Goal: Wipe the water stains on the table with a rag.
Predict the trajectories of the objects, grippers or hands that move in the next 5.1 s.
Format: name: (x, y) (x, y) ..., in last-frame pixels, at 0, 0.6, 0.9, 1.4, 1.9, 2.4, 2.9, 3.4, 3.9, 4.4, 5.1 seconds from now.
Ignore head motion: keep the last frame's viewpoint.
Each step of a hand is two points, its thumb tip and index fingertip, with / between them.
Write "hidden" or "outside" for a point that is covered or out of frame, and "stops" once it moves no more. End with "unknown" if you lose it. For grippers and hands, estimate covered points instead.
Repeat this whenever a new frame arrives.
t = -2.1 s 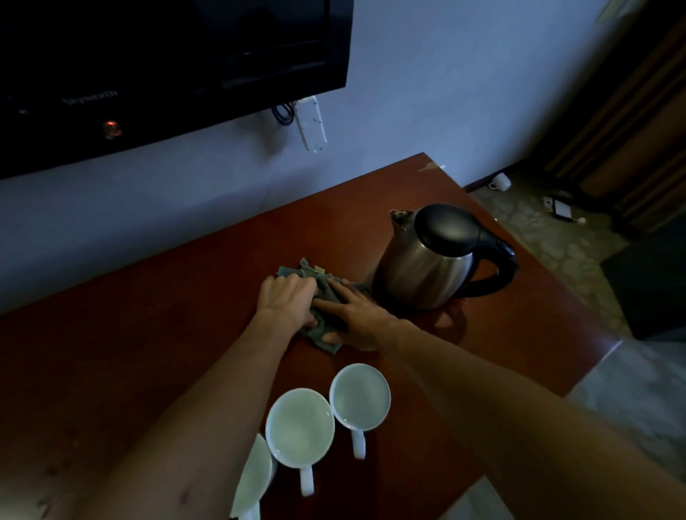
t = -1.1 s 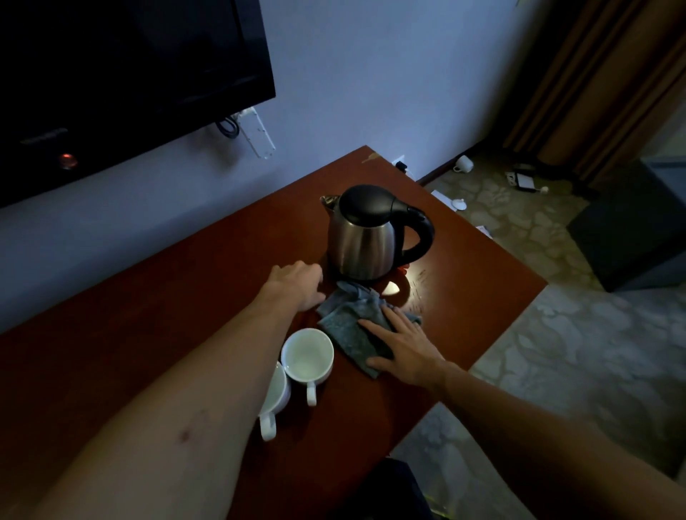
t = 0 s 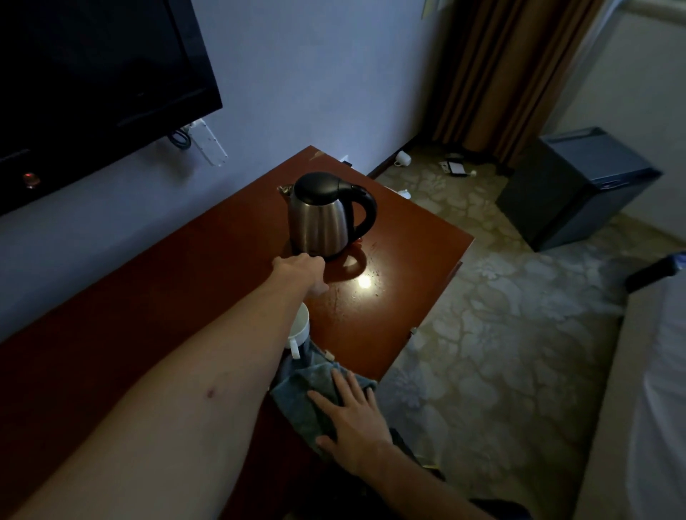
gray-green rag: (312, 395) (318, 388) (355, 342) (389, 287) (404, 249) (421, 220) (420, 211) (413, 223) (372, 190) (333, 172) (310, 156)
left hand: (327, 283)/(317, 274) (361, 279)/(349, 264) (372, 269)/(361, 261) (380, 263)/(378, 260) (390, 250)/(391, 246) (418, 234)/(414, 224) (409, 215)/(405, 212) (387, 203)/(387, 202) (358, 191)/(351, 194) (321, 176)/(316, 178) (304, 167)/(300, 159)
right hand: (315, 442)/(305, 391) (332, 420)/(319, 377) (363, 373)/(353, 335) (389, 310)/(386, 277) (400, 273)/(402, 245) (414, 242)/(417, 221) (414, 237)/(415, 213) (406, 247)/(406, 221) (372, 211)/(368, 190) (332, 189)/(328, 171) (312, 172)/(309, 155)

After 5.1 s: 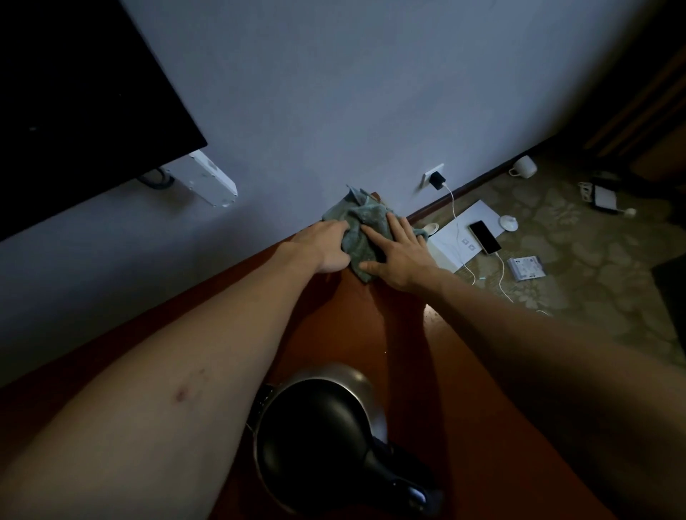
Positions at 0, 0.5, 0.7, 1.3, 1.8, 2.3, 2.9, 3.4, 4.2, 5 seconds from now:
gray-green rag: (364, 229) (289, 298) (227, 334) (33, 468) (20, 456) outside outside outside hidden outside
left hand: (345, 254)/(346, 229) (309, 295)/(319, 259) (285, 307)/(298, 277) (231, 357)/(219, 307) (203, 347)/(184, 295) (174, 401)/(157, 342) (140, 467)/(139, 392) (183, 515)/(196, 434) outside/(291, 513) outside/(497, 464)
right hand: (359, 260)/(364, 221) (343, 295)/(338, 251) (329, 313)/(317, 266) (280, 356)/(232, 331) (245, 349)/(201, 322) (219, 391)/(175, 370) (182, 471)/(147, 431) outside/(197, 481) outside outside/(506, 471)

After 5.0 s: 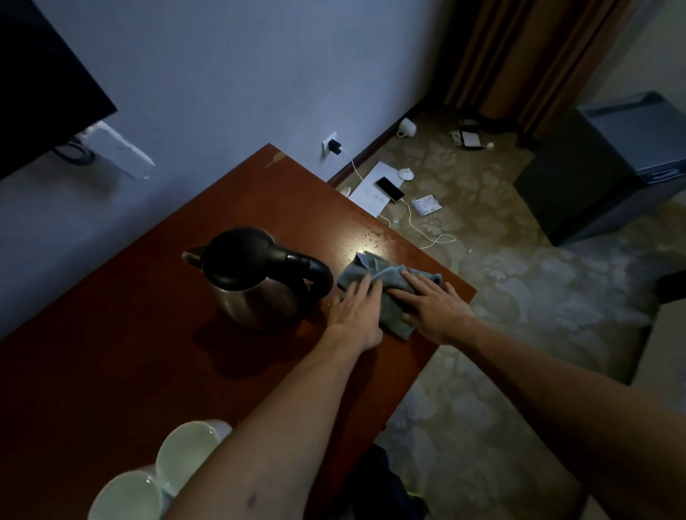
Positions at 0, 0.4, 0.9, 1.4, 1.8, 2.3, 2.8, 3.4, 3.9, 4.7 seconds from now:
gray-green rag: (388, 288) (364, 273) (163, 379) (163, 379) (163, 379) (163, 379) (354, 290) (229, 386) (273, 334) (284, 346)
steel electric kettle with black lid and handle: (254, 279) (254, 279) (254, 279) (241, 273) (217, 277) stops
left hand: (379, 327)/(377, 274) (358, 337)/(353, 293) (205, 324)/(175, 278) (212, 324)/(177, 276) (202, 323)/(164, 292) (207, 326)/(169, 294) (258, 354)/(257, 339) (254, 361)/(249, 342) (289, 341)/(294, 315) (294, 333)/(293, 310)
right hand: (400, 314)/(387, 282) (387, 306)/(382, 275) (295, 290)/(285, 227) (289, 266)/(255, 235) (267, 258)/(222, 234) (260, 259)/(222, 223) (377, 299)/(373, 268) (272, 395)/(253, 356) (314, 334)/(306, 303) (297, 375)/(281, 341)

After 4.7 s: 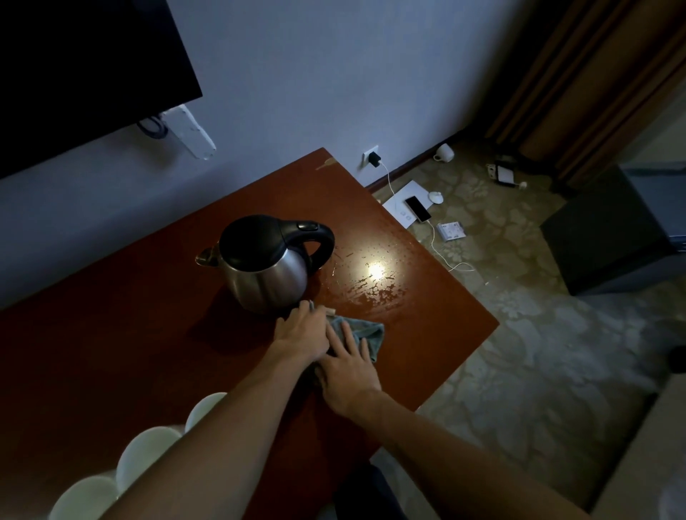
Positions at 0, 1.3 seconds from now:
gray-green rag: (347, 339) (427, 308)
right hand: (319, 370)/(309, 334) (414, 317)/(417, 289)

